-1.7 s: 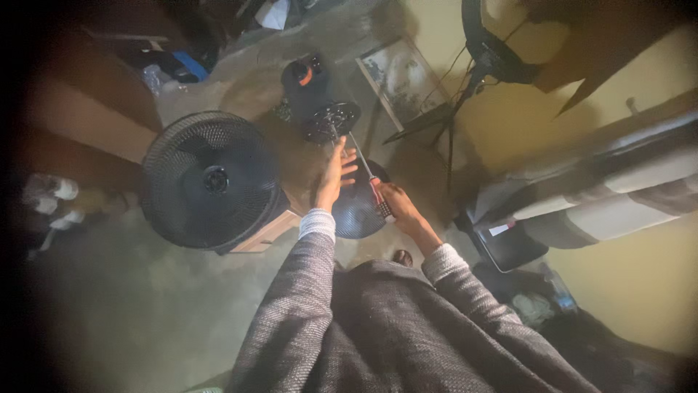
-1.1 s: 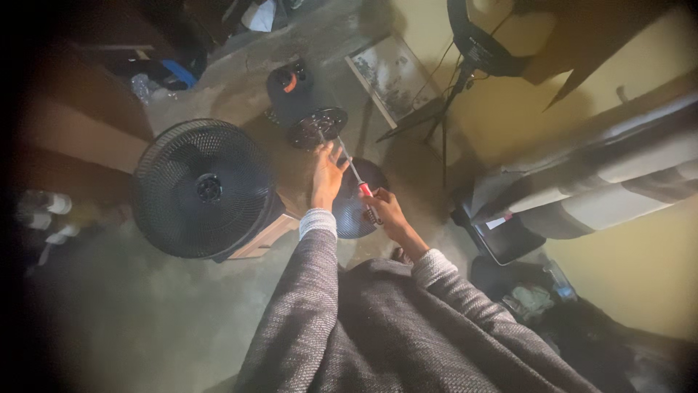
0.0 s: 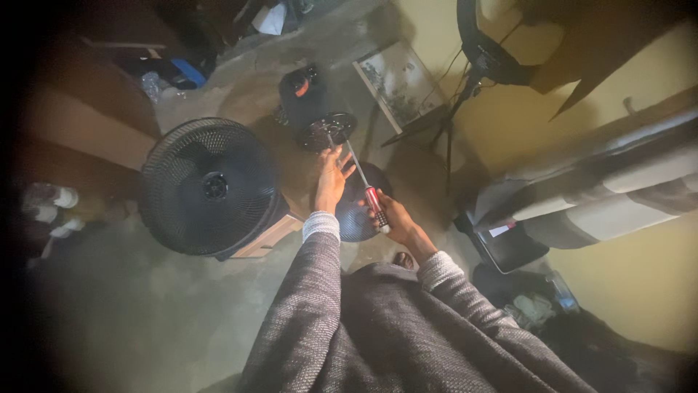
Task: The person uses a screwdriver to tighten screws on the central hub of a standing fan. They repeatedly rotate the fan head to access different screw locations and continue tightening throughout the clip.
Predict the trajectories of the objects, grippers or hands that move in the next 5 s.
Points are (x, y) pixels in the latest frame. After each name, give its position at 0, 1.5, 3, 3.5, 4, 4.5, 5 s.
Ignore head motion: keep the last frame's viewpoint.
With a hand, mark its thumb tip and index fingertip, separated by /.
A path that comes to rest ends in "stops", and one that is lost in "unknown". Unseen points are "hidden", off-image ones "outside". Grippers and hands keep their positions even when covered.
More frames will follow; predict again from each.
red and white handled screwdriver: (369, 189) (368, 192) (379, 191) (373, 191) (376, 192) (383, 205) (387, 212)
black standing fan motor head with orange knob: (314, 109) (318, 109) (317, 110) (316, 108) (314, 111) (324, 120) (332, 127)
left hand: (337, 152)/(332, 147) (340, 152)/(335, 148) (342, 152)/(342, 148) (331, 154)/(347, 145) (347, 148)/(351, 146) (351, 158)/(358, 158) (360, 164)/(365, 162)
right hand: (379, 190)/(364, 201) (370, 198)/(366, 207) (383, 194)/(383, 209) (375, 196)/(378, 209) (379, 199)/(385, 209) (385, 220)/(390, 209) (395, 219)/(387, 220)

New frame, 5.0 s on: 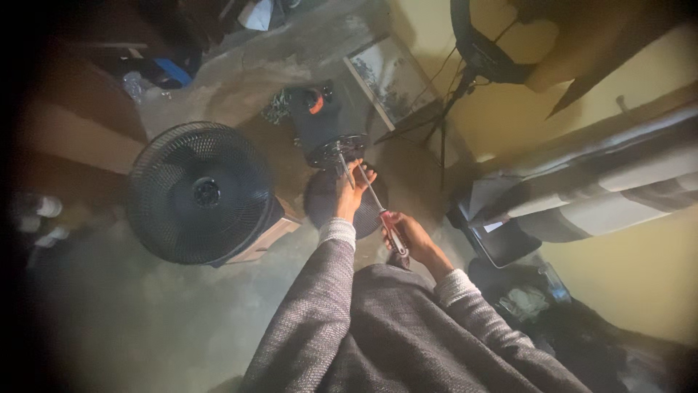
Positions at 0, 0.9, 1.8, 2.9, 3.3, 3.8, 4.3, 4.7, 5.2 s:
red and white handled screwdriver: (383, 212) (394, 209) (372, 189) (365, 154) (337, 178) (334, 184) (331, 189) (328, 197) (328, 198)
small metal screw: hidden hidden hidden (343, 163) (277, 115) (263, 121) (263, 129) (269, 142) (271, 142)
left hand: (354, 163)/(359, 161) (345, 157)/(351, 158) (313, 177)/(329, 177) (336, 178)/(337, 161) (273, 135)/(282, 121) (262, 135)/(271, 118) (263, 136)/(271, 129) (266, 145)/(272, 144) (264, 147)/(274, 142)
right hand: (391, 218)/(383, 220) (396, 222)/(400, 214) (353, 211)/(351, 212) (348, 170)/(353, 170) (339, 195)/(329, 194) (335, 200)/(329, 199) (328, 204)/(334, 207) (327, 210)/(337, 210) (326, 209)/(336, 210)

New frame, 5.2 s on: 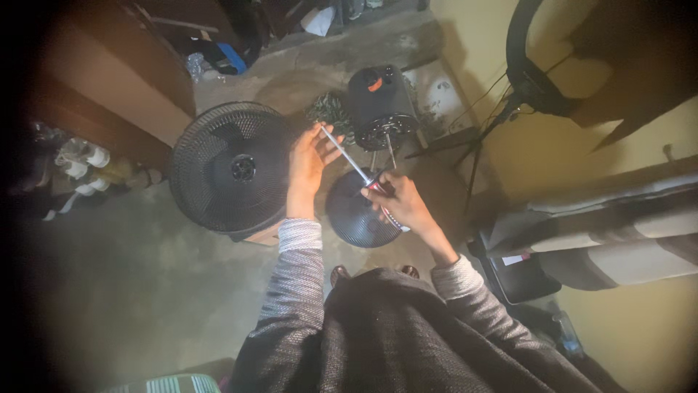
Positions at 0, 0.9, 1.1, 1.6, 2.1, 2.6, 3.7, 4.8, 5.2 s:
red and white handled screwdriver: (369, 182) (372, 184) (371, 186) (374, 210) (379, 203) (379, 200) (383, 194) stops
small metal screw: (321, 126) (325, 130) (327, 129) (364, 158) hidden hidden hidden hidden hidden
left hand: (315, 129)/(323, 126) (321, 134)/(329, 130) (323, 134)/(331, 131) (361, 159)/(365, 160) (365, 155)/(370, 155) (364, 154)/(367, 156) (394, 97)/(377, 57) stops
right hand: (365, 193)/(374, 196) (368, 193)/(381, 196) (369, 190)/(369, 199) (377, 212)/(371, 226) (380, 203)/(376, 222) (380, 199)/(376, 217) (387, 201)/(377, 208) (386, 204)/(380, 206) (382, 206)/(384, 208)

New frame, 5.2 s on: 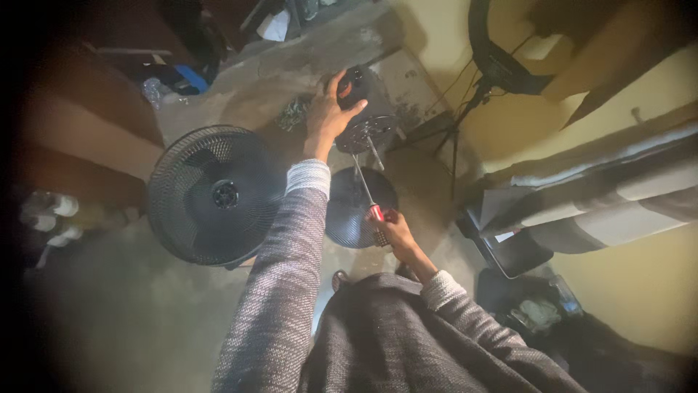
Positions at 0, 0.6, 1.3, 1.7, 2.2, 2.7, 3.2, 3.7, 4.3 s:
red and white handled screwdriver: (373, 204) (373, 203) (370, 202) (371, 203) (368, 198) stops
left hand: (365, 105)/(341, 70) (363, 104)/(338, 68) (358, 101)/(333, 67) (360, 101)/(336, 67) (356, 95)/(336, 64) stops
right hand: (371, 216)/(374, 218) (379, 212)/(372, 215) (370, 214)/(372, 214) (369, 215)/(370, 209) (364, 209)/(373, 207) (364, 205)/(373, 203) (367, 205)/(366, 208) (369, 201)/(362, 209) (360, 205)/(365, 204)

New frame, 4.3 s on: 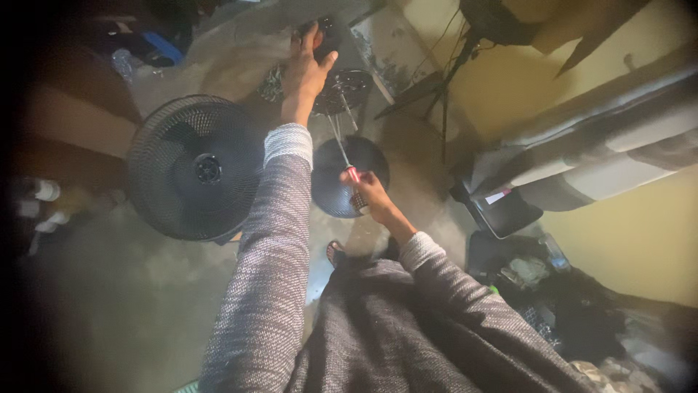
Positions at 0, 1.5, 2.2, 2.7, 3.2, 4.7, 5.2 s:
red and white handled screwdriver: (349, 167) (349, 171) (350, 170) (349, 169) (349, 170) (385, 93) (379, 103)
black standing fan motor head with orange knob: (332, 67) (332, 69) (332, 71) (330, 71) (326, 72) (330, 80) (330, 87)
left hand: (335, 54)/(311, 22) (333, 60)/(313, 27) (335, 61)/(312, 30) (334, 61)/(309, 29) (327, 63)/(304, 33) (311, 108)/(310, 115) (302, 118)/(308, 124)
right hand: (345, 176)/(351, 175) (347, 178)/(350, 183) (360, 166)/(345, 182) (347, 177)/(343, 180) (348, 175)/(344, 184) (378, 102)/(379, 101) (374, 112)/(369, 114)

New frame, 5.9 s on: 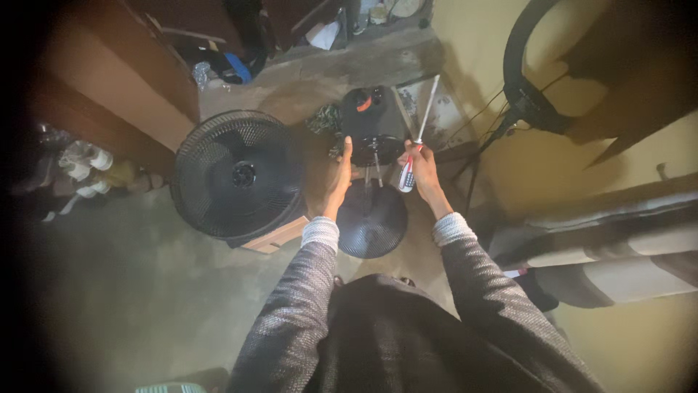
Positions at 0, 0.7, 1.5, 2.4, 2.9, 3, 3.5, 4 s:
red and white handled screwdriver: (419, 142) (428, 136) (432, 133) (426, 135) (427, 134) (438, 128) (316, 179) (277, 194)
left hand: (348, 143)/(353, 165) (353, 139)/(339, 146) (351, 143)/(340, 144) (364, 147)/(342, 124) (348, 148)/(327, 137) (344, 153)/(323, 144) (298, 204)/(300, 199) (260, 224)/(260, 221)
right hand: (410, 142)/(407, 150) (416, 136)/(420, 144) (409, 134)/(416, 150) (402, 140)/(419, 157) (411, 134)/(414, 150) (418, 127)/(419, 140) (305, 191)/(303, 190) (271, 199)/(273, 201)

